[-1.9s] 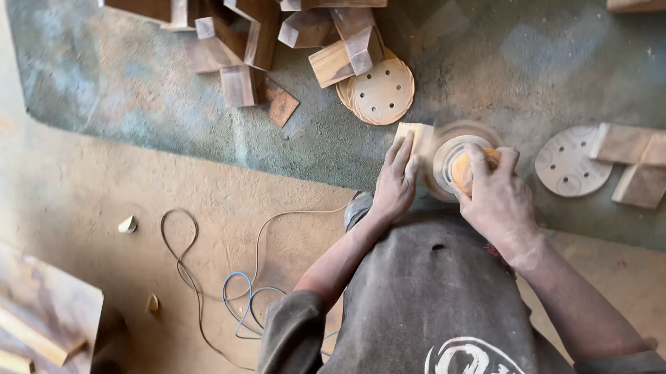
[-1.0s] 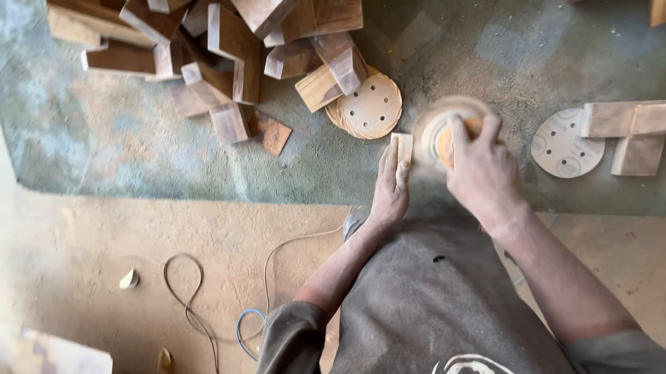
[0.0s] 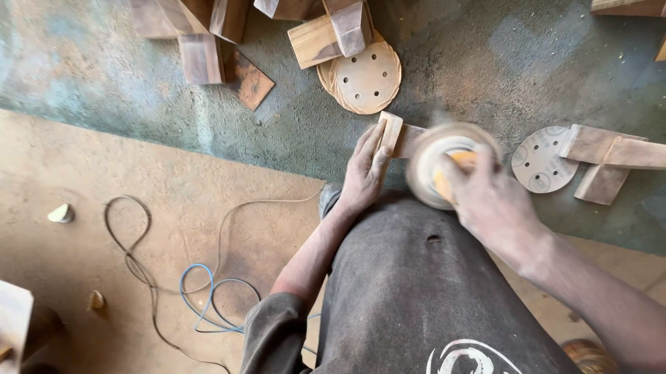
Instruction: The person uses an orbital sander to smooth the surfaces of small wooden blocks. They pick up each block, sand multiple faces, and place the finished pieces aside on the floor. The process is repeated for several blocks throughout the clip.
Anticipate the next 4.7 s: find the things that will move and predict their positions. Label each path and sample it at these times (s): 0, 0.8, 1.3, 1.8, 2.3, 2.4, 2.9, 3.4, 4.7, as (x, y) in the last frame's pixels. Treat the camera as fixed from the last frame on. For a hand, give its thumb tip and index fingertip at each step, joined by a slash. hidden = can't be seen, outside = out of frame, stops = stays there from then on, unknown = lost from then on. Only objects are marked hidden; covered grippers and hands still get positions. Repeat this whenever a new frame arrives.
orange orbital sander: (454, 168) (455, 150) (508, 170) (457, 154) (449, 128) (438, 158) (548, 230) (515, 200) (476, 151)
pale three-armed wooden block: (400, 137) (396, 133) (390, 139) (400, 134) (398, 131) (396, 132) (405, 122) (379, 124) (423, 134)
left hand: (387, 147)/(380, 121) (393, 151)/(388, 125) (363, 147)/(362, 121) (391, 147)/(385, 120) (394, 146)/(390, 117) (392, 146)/(389, 118) (406, 165)/(403, 127) (368, 169)/(351, 130) (417, 167)/(420, 124)
right hand: (460, 190)/(454, 159) (456, 178)/(451, 139) (498, 190)/(520, 145) (461, 185)/(464, 146) (451, 148)/(467, 105) (434, 183)/(447, 141) (533, 232)/(597, 224) (499, 211)/(545, 197) (462, 176)/(496, 129)

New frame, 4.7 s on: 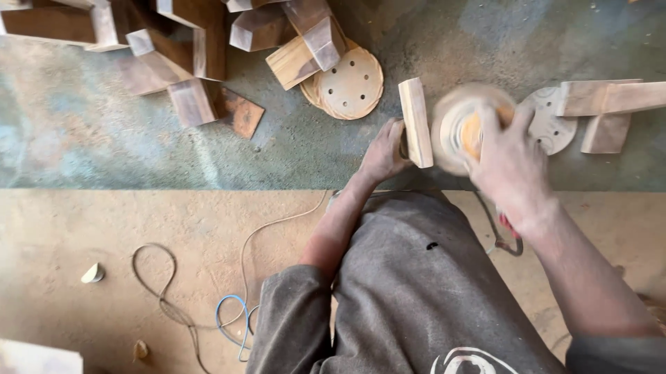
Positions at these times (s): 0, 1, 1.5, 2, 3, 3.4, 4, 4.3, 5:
orange orbital sander: (470, 131) (520, 138) (507, 158) (508, 169) (542, 183) (488, 148) (455, 92) (431, 93) (538, 140)
pale three-armed wooden block: (416, 125) (434, 127) (428, 130) (425, 133) (426, 110) (406, 112) (402, 113) (397, 113) (382, 116)
left hand: (418, 157)/(411, 116) (419, 155)/(417, 113) (413, 159)/(411, 116) (412, 159)/(411, 120) (391, 121)/(404, 97) (376, 144)/(355, 109) (417, 140)/(393, 95) (419, 138)/(395, 92) (370, 160)/(353, 121)
right hand: (462, 158)/(485, 105) (511, 159)/(539, 112) (501, 184)/(528, 145) (507, 197)/(526, 156) (524, 202)/(569, 167) (477, 169)/(506, 127) (445, 104)/(468, 60) (428, 109)/(440, 63) (519, 150)/(572, 121)

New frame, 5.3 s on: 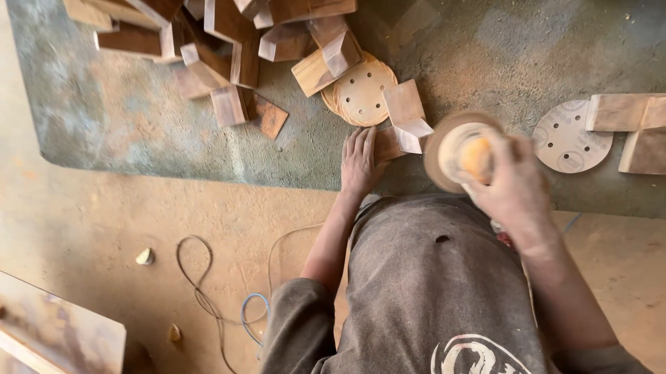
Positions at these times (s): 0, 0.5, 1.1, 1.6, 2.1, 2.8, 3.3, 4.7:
orange orbital sander: (468, 155) (463, 136) (476, 163) (521, 187) (548, 193) (563, 171) (495, 134) (506, 67)
pale three-armed wooden block: (404, 125) (412, 122) (422, 125) (421, 129) (423, 135) (421, 129) (410, 125) (405, 120)
left hand: (389, 159)/(374, 118) (396, 162)/(383, 123) (402, 164)/(390, 126) (409, 166)/(391, 130) (424, 166)/(419, 122) (418, 165)/(415, 131) (396, 138)/(399, 114) (387, 132)/(392, 116)
right hand: (459, 180)/(487, 132) (453, 161)/(482, 108) (468, 181)/(495, 130) (506, 200)/(552, 158) (531, 211)/(584, 181) (541, 192)/(604, 163) (484, 153)/(513, 111) (480, 70)/(496, 27)

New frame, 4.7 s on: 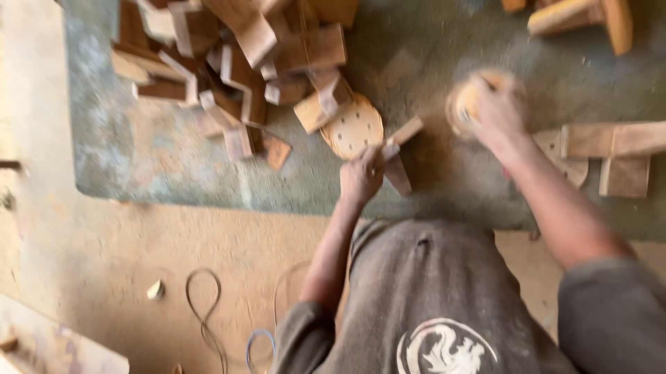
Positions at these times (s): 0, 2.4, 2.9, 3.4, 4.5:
orange orbital sander: (481, 104) hidden (548, 209) (562, 247) (517, 208)
pale three-armed wooden block: (396, 152) (389, 19) stops
varnished orange-brown wooden block: (513, 5) (513, 5) (513, 5) outside (426, 152)
left hand: (380, 163)/(384, 149) (377, 81)/(368, 59) (386, 72)/(375, 34) outside (406, 175)/(383, 148)

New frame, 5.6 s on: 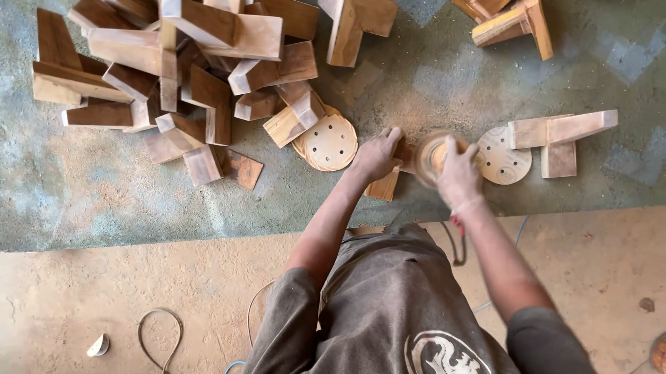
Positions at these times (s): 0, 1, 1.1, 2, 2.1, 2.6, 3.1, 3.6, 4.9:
orange orbital sander: (441, 158) (431, 158) (434, 161) (432, 164) (427, 160) (432, 152) (439, 154) (424, 151) (444, 144)
left hand: (400, 163)/(401, 136) (398, 160)/(400, 133) (394, 160)/(398, 135) (481, 169)/(437, 137) (477, 166)/(432, 134) (481, 158)/(438, 130) (495, 164)/(460, 133) (461, 152)/(429, 136) (450, 132)/(451, 128)
right hand: (432, 170)/(447, 140) (430, 170)/(434, 135) (435, 172)/(437, 138) (434, 179)/(421, 152) (428, 177)/(420, 149) (445, 165)/(434, 151) (441, 168)/(432, 154) (435, 173)/(429, 143) (457, 154)/(454, 128)

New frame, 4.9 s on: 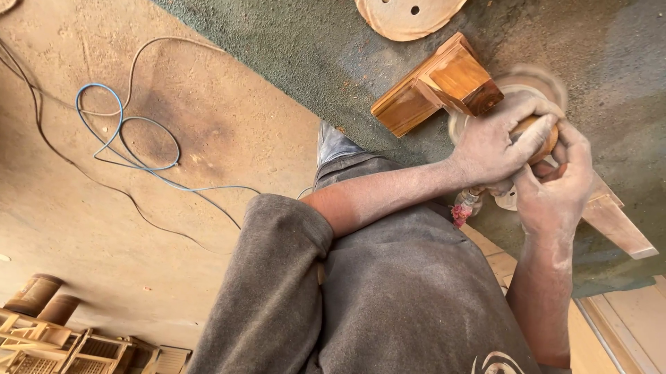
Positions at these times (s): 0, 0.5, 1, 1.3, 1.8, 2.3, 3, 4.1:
left hand: (546, 126)/(552, 118) (559, 133)/(561, 115) (573, 172)/(556, 116) (570, 184)/(552, 123) (571, 211)/(562, 138) (567, 215)/(559, 144) (565, 215)/(563, 142) (568, 215)/(567, 140)
right hand: (514, 153)/(554, 122) (535, 147)/(561, 125) (574, 126)/(581, 104) (539, 128)/(575, 105) (545, 128)/(582, 100) (553, 130)/(567, 112) (559, 128)/(571, 110) (560, 133)/(574, 111)

